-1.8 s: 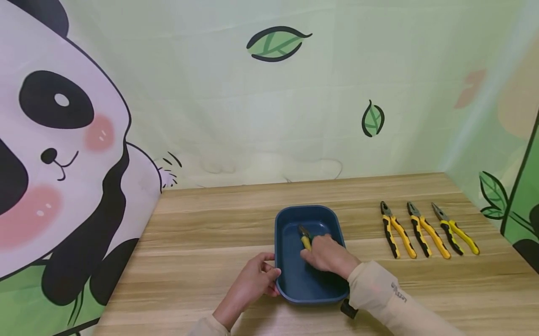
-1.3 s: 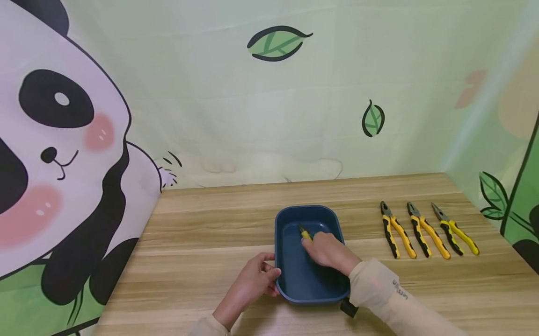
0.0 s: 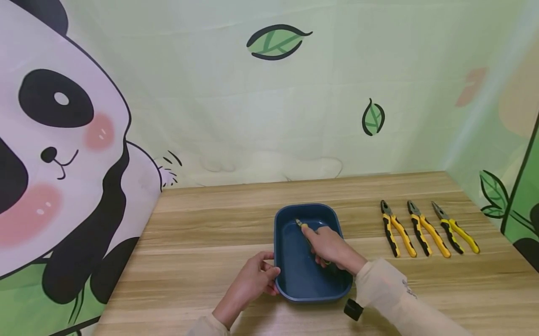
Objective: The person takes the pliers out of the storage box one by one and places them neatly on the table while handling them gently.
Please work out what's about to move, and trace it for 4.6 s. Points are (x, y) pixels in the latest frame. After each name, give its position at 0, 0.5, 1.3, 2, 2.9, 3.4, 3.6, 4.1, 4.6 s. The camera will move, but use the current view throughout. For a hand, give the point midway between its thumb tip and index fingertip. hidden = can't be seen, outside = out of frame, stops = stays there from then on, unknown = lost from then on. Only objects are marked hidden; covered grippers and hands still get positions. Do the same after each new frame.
green and yellow pliers: (308, 233) (308, 231) (311, 220) (315, 211) (321, 186) (315, 176) (314, 178) (310, 180) (315, 182)
right hand: (301, 234) (302, 232) (303, 221) (305, 209) (310, 186) (305, 184) (302, 184) (302, 187) (309, 184)

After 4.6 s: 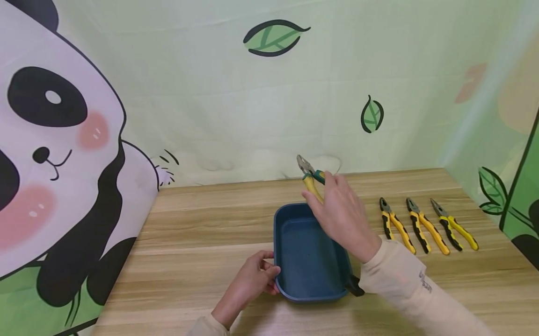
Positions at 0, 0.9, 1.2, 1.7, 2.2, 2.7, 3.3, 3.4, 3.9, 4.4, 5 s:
green and yellow pliers: (314, 181) (340, 182) (347, 182) (360, 183) (370, 186) (377, 187) (382, 187) (382, 186) (381, 185) (378, 194) (375, 200)
right hand: (307, 183) (330, 186) (338, 185) (350, 186) (360, 188) (366, 189) (371, 188) (372, 187) (371, 186) (366, 194) (364, 203)

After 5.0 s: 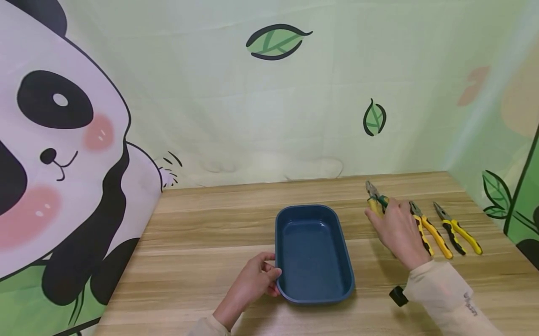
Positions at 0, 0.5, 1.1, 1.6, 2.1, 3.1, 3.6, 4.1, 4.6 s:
green and yellow pliers: (377, 203) (375, 208) (373, 214) (371, 217) (369, 219) (366, 220) stops
right hand: (366, 205) (364, 208) (362, 214) (359, 217) (358, 218) (357, 214) (358, 214) (358, 213) (353, 225)

